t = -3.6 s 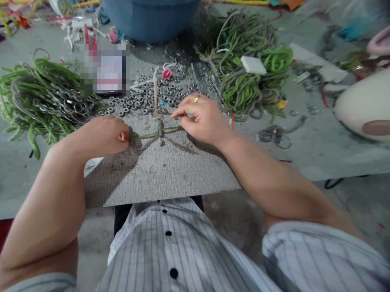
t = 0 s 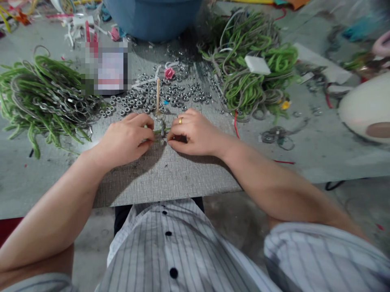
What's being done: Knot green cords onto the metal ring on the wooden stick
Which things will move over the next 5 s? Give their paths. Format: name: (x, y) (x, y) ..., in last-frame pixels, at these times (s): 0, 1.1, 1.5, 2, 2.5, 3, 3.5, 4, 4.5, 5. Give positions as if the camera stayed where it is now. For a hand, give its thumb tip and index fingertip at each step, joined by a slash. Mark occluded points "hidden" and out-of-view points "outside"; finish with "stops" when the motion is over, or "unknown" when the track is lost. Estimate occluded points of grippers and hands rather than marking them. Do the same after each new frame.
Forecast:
green and grey knotted cord piece: (162, 131) (163, 131) (164, 131) (168, 133) (170, 133) (172, 133) (172, 128) (167, 126) (167, 125) (169, 127)
left hand: (148, 140)/(152, 143) (158, 144)/(161, 140) (161, 143)/(161, 141) (160, 145)/(160, 140) (160, 144)/(160, 141) (160, 144)/(161, 141) (164, 139)/(161, 136) (173, 142)/(165, 135) (168, 136)/(164, 136) (160, 134)/(162, 135)
right hand: (168, 142)/(169, 145) (165, 142)/(168, 144) (168, 141)/(169, 144) (186, 131)/(188, 134) (192, 133)/(198, 135) (200, 127)/(200, 129) (176, 108)/(182, 114) (163, 117)/(173, 118) (163, 121)/(171, 122) (173, 123)/(165, 111)

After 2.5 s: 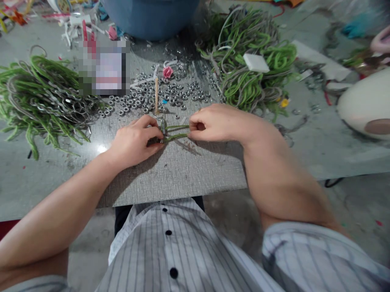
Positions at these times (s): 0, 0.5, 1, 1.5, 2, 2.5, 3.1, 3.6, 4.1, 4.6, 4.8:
green and grey knotted cord piece: (169, 132) (171, 132) (171, 128) (165, 125) (165, 124) (168, 127) (164, 128) stops
left hand: (159, 143)/(160, 140) (159, 143)/(160, 140) (163, 139)/(160, 135) (172, 141)/(164, 134) (167, 135)/(163, 136) (159, 134)/(161, 135) (161, 132)/(160, 135) (164, 131)/(156, 138) (162, 132)/(159, 137) stops
right hand: (191, 132)/(197, 134) (199, 126)/(199, 128) (175, 107)/(181, 113) (162, 116)/(172, 117) (162, 120)/(170, 121) (171, 122)/(163, 111) (163, 132)/(161, 135) (163, 135)/(161, 139) stops

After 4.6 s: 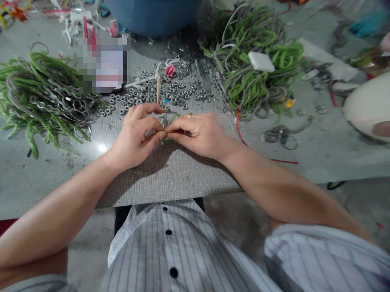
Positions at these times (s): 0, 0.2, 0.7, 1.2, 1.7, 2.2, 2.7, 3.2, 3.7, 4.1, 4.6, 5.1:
green and grey knotted cord piece: (166, 126) (166, 126) (165, 132) (164, 134) (162, 132) (163, 133) (163, 133) (163, 133) (162, 134) (162, 136) stops
left hand: (164, 132)/(159, 135) (163, 133)/(160, 135) (160, 141)/(156, 140) (157, 141)/(155, 144) (158, 143)/(155, 144) (158, 141)/(156, 143) (159, 140)/(157, 144) (158, 141)/(157, 145) (153, 143)/(153, 146) (146, 143)/(145, 146) (147, 143)/(146, 146) (136, 140)/(135, 145)
right hand: (165, 134)/(163, 138) (166, 134)/(164, 138) (170, 137)/(170, 141) (170, 141)/(169, 146) (166, 142)/(166, 145) (164, 142)/(163, 144) (164, 141)/(165, 142) (165, 143)/(164, 141) (165, 147)/(163, 142) (171, 137)/(167, 134) (181, 143)/(183, 143) (191, 141)/(192, 145)

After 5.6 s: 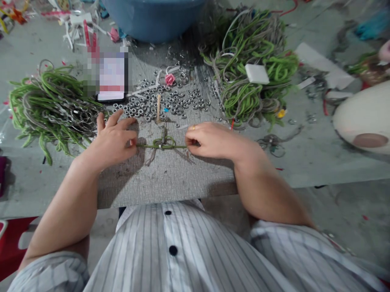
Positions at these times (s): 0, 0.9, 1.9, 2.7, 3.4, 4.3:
left hand: (132, 145)/(131, 147) (131, 147)/(131, 149) (162, 152)/(165, 145) (160, 154)/(160, 152) (159, 155)/(158, 154) (160, 153)/(160, 150)
right hand: (193, 146)/(193, 149) (159, 152)/(156, 147) (179, 158)/(169, 160) (172, 159)/(171, 162) (166, 154)/(166, 156) (168, 154)/(165, 151)

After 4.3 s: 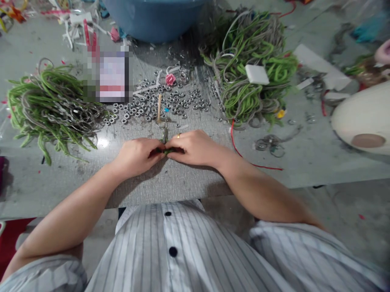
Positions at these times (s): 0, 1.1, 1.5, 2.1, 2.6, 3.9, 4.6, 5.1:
left hand: (160, 153)/(161, 150) (161, 155)/(165, 152) (161, 161)/(171, 156) (158, 161)/(171, 157) (163, 171)/(169, 168) (151, 147)/(155, 147) (152, 146)/(158, 147) (159, 145)/(165, 144)
right hand: (169, 154)/(165, 151) (168, 162)/(167, 144) (173, 154)/(168, 143) (176, 139)/(173, 142) (175, 136)/(173, 138) (160, 154)/(160, 149) (160, 163)/(153, 162) (163, 151)/(161, 153)

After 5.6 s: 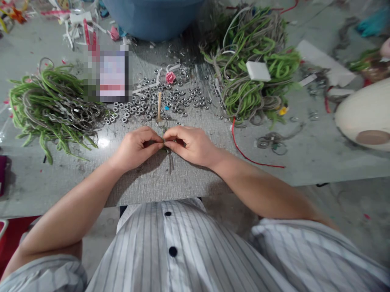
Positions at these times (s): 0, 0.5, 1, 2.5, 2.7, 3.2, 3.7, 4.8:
green and grey knotted cord piece: (165, 144) (165, 144) (165, 144) (164, 144) (165, 144) (164, 141) (164, 141) (169, 136)
left hand: (161, 144)/(162, 145) (158, 144)/(160, 147) (158, 149)/(160, 149) (163, 152)/(159, 144) (163, 152)/(161, 144) (166, 153)/(161, 129) (167, 155)/(160, 126) (157, 141)/(160, 133)
right hand: (166, 143)/(163, 142) (165, 148)/(168, 147) (165, 156)/(166, 150) (169, 147)/(167, 145) (170, 148)/(168, 142) (168, 149)/(166, 132) (167, 146)/(166, 129) (176, 134)/(172, 134)

